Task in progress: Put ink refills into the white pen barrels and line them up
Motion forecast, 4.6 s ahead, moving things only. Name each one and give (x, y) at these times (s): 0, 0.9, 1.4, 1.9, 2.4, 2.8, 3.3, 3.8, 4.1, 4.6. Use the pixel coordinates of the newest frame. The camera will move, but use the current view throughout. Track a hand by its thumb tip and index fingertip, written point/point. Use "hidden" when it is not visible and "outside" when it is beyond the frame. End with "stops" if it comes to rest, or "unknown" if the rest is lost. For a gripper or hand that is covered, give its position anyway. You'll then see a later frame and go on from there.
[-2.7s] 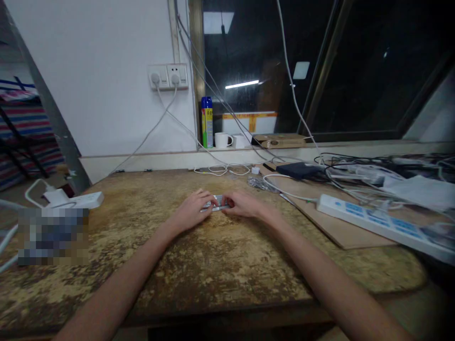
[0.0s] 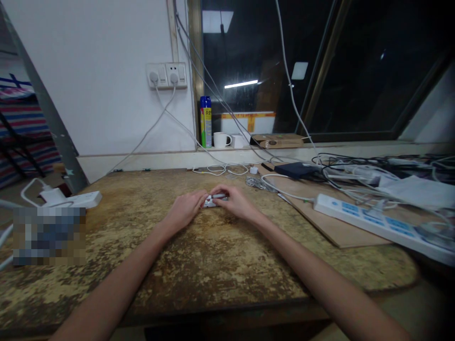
white pen barrel: (208, 198) (205, 195) (200, 193) (198, 192) (200, 193) (193, 189) stops
thin ink refill: hidden hidden (210, 190) (207, 190) (211, 190) (216, 183) stops
grey pen grip section: (219, 196) (221, 190) (226, 184) (229, 183) hidden hidden hidden hidden hidden hidden
left hand: (206, 198)/(207, 204) (204, 193)/(203, 203) (205, 194)/(208, 193) (204, 194)/(207, 192) (207, 195)/(211, 193) (198, 189)/(200, 187) (197, 190)/(200, 189) (193, 194)/(198, 189) stops
right hand: (211, 199)/(210, 196) (214, 194)/(213, 189) (221, 182)/(220, 183) (226, 181)/(223, 182) (216, 188)/(215, 195) (227, 178)/(226, 187) (224, 182)/(224, 183) (224, 182)/(224, 182) (224, 181)/(224, 183) (227, 178)/(225, 186)

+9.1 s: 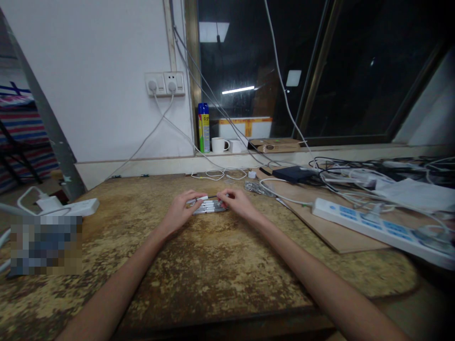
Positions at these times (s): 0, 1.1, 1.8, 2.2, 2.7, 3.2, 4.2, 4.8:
grey pen grip section: hidden (227, 189) (227, 189) (227, 189) (227, 188) (228, 189) (226, 188) (219, 195)
right hand: (217, 194)/(218, 202) (226, 190)/(222, 188) (226, 190)/(222, 189) (226, 189)/(223, 189) (227, 188)/(223, 187) (227, 188)/(224, 187) (225, 189)/(222, 188) (215, 197)/(213, 195)

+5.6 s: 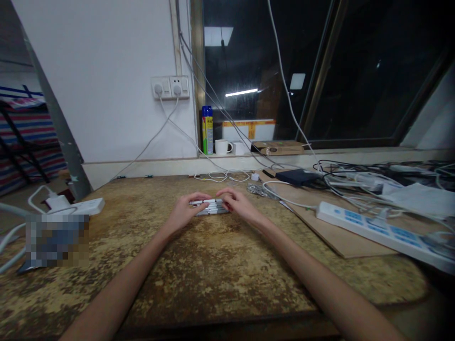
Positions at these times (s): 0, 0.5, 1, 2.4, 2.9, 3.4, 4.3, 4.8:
white pen barrel: (208, 201) (208, 201) (208, 200) (201, 192) (224, 194) (236, 194) (238, 192) (239, 190)
grey pen grip section: (220, 200) (221, 199) (223, 197) (210, 208) (213, 206) (229, 211) (230, 208) (231, 206)
left hand: (210, 203)/(212, 200) (210, 203)/(212, 200) (210, 201)/(212, 198) (205, 192)/(204, 191) (203, 190)/(206, 192) (195, 192)/(198, 195) stops
right hand: (222, 197)/(216, 197) (223, 195)/(217, 198) (220, 197)/(216, 196) (213, 203)/(209, 196) (228, 180)/(224, 186) (243, 175)/(241, 183) (245, 175)/(241, 177) (246, 174)/(242, 176)

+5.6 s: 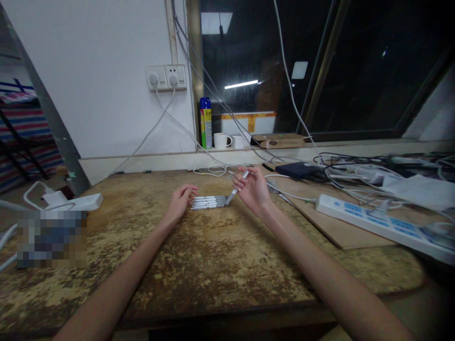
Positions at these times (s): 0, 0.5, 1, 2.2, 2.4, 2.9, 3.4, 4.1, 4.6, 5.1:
white pen barrel: (238, 185) (230, 184) (211, 198) (211, 232) stops
grey pen grip section: (230, 199) (234, 202) (224, 202) (230, 230) stops
left hand: (194, 189)/(198, 191) (199, 189)/(202, 188) (209, 197)/(208, 197) (203, 227)/(202, 226) (201, 205)/(202, 205) (205, 209)/(208, 209) (211, 213)/(212, 209) (209, 205)/(210, 207) stops
right hand: (246, 166)/(243, 170) (229, 176)/(229, 177) (217, 194)/(217, 200) (219, 221)/(222, 226) (223, 203)/(223, 205) (226, 208)/(224, 206) (221, 209)/(221, 210) (221, 207)/(216, 207) (214, 200)/(215, 204) (214, 202)/(214, 204)

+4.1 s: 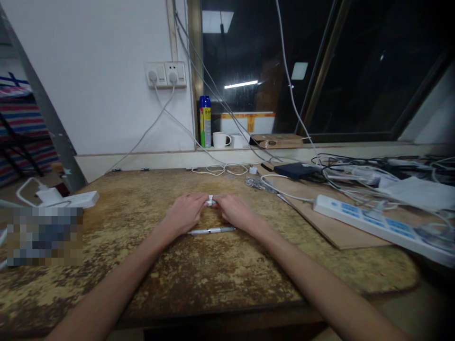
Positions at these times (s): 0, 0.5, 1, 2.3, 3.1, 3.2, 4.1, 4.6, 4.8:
white pen barrel: (210, 198) (209, 197) (208, 198) (205, 197) (197, 196) (197, 195) (187, 190) stops
thin ink refill: hidden hidden hidden (212, 195) (208, 192) (209, 192) (215, 179) stops
grey pen grip section: (218, 201) (217, 197) (219, 198) (223, 192) hidden hidden hidden hidden hidden
left hand: (207, 204)/(208, 206) (207, 200)/(208, 204) (207, 201)/(210, 203) (205, 195)/(204, 208) (203, 196)/(207, 193) (204, 196)/(207, 194) (193, 192)/(197, 189) stops
right hand: (219, 206)/(213, 206) (212, 199)/(213, 203) (211, 201)/(212, 203) (215, 197)/(214, 195) (222, 189)/(219, 194) (218, 191)/(217, 196) (228, 180)/(227, 179) stops

